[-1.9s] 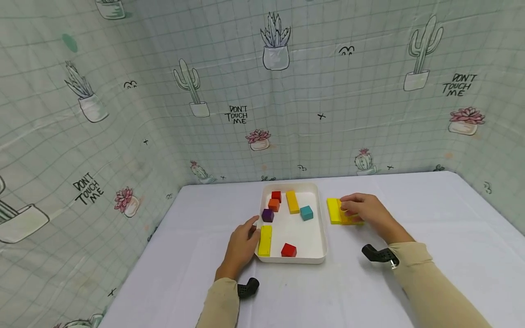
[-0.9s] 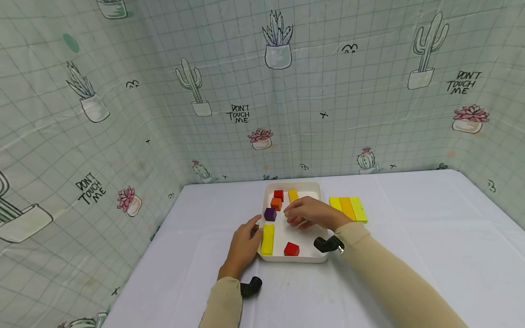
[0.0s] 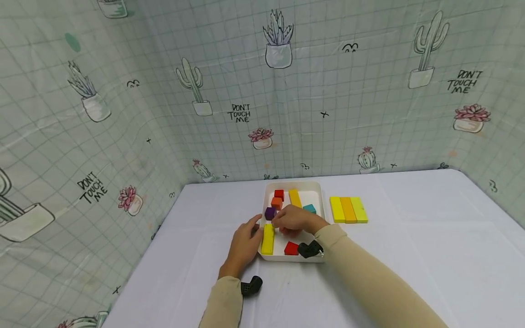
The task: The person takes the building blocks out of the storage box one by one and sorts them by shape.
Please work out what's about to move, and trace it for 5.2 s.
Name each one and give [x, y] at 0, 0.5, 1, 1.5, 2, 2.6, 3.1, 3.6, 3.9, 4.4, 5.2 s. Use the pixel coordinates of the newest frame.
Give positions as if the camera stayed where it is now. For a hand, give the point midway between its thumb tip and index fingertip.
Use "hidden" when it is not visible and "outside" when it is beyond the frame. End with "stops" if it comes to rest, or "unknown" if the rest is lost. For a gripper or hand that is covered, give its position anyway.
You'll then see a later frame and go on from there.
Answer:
yellow rectangular block: [268, 240] [272, 240] [272, 240] [271, 239] [275, 234] [297, 216] [308, 209] [329, 208] [341, 206] [354, 204] [372, 204]
right hand: [274, 225] [277, 227] [276, 227] [273, 229] [277, 221] [298, 202] [311, 196] [331, 197] [343, 194] [358, 194] [375, 194]

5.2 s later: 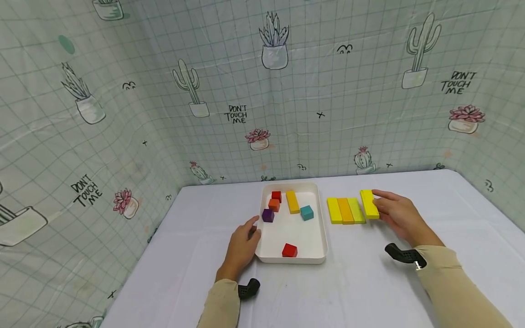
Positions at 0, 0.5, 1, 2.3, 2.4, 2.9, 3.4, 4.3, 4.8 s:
right hand: [372, 194] [373, 198] [370, 200] [370, 203] [371, 203] [359, 193] [327, 189] [298, 188] [295, 189]

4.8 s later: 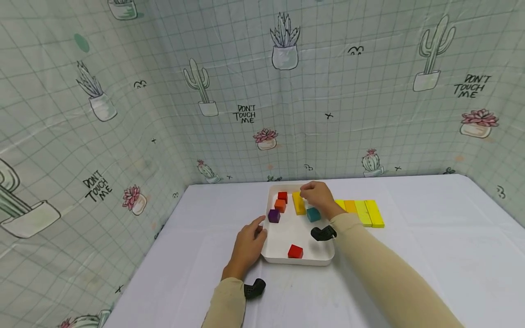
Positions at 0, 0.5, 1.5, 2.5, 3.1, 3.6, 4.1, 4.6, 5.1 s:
orange-yellow rectangular block: [299, 203] [299, 203] [296, 203] [297, 193] [300, 187] [315, 191] [333, 195] [365, 196] [385, 204]
right hand: [302, 190] [302, 198] [300, 206] [302, 192] [305, 182] [321, 184] [340, 187] [370, 187] [390, 193]

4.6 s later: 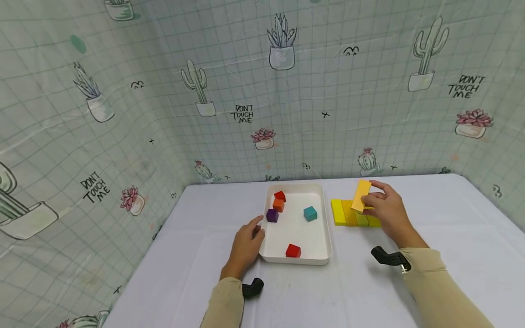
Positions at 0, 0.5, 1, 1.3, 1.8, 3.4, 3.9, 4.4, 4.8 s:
orange-yellow rectangular block: [361, 196] [381, 204] [393, 210] [393, 212] [387, 213] stops
right hand: [367, 187] [386, 192] [397, 199] [395, 201] [388, 202] [387, 201] [355, 195] [316, 207] [302, 222]

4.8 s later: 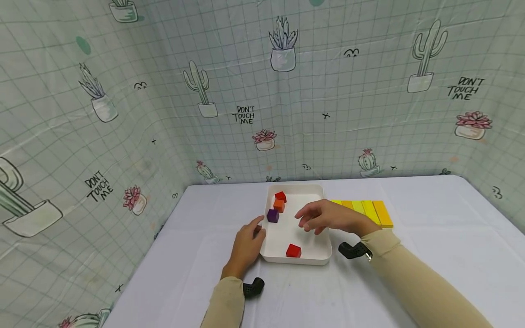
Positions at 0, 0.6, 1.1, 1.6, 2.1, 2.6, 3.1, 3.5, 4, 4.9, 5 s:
red cube: [294, 251] [294, 251] [294, 251] [292, 251] [294, 240] [302, 226] [310, 221] [317, 219] [330, 220] [351, 229] [352, 231]
right hand: [302, 222] [297, 240] [294, 247] [295, 248] [298, 238] [305, 224] [312, 219] [318, 216] [331, 218] [352, 227] [353, 228]

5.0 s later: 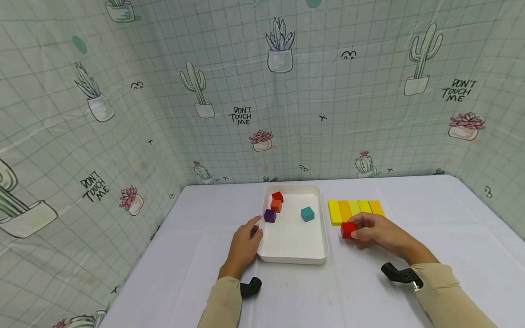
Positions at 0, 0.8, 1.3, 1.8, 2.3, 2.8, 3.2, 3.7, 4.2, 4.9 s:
right hand: [349, 228] [344, 232] [345, 233] [346, 217] [327, 205] [313, 201] [309, 204] [307, 207] [304, 209] [301, 215]

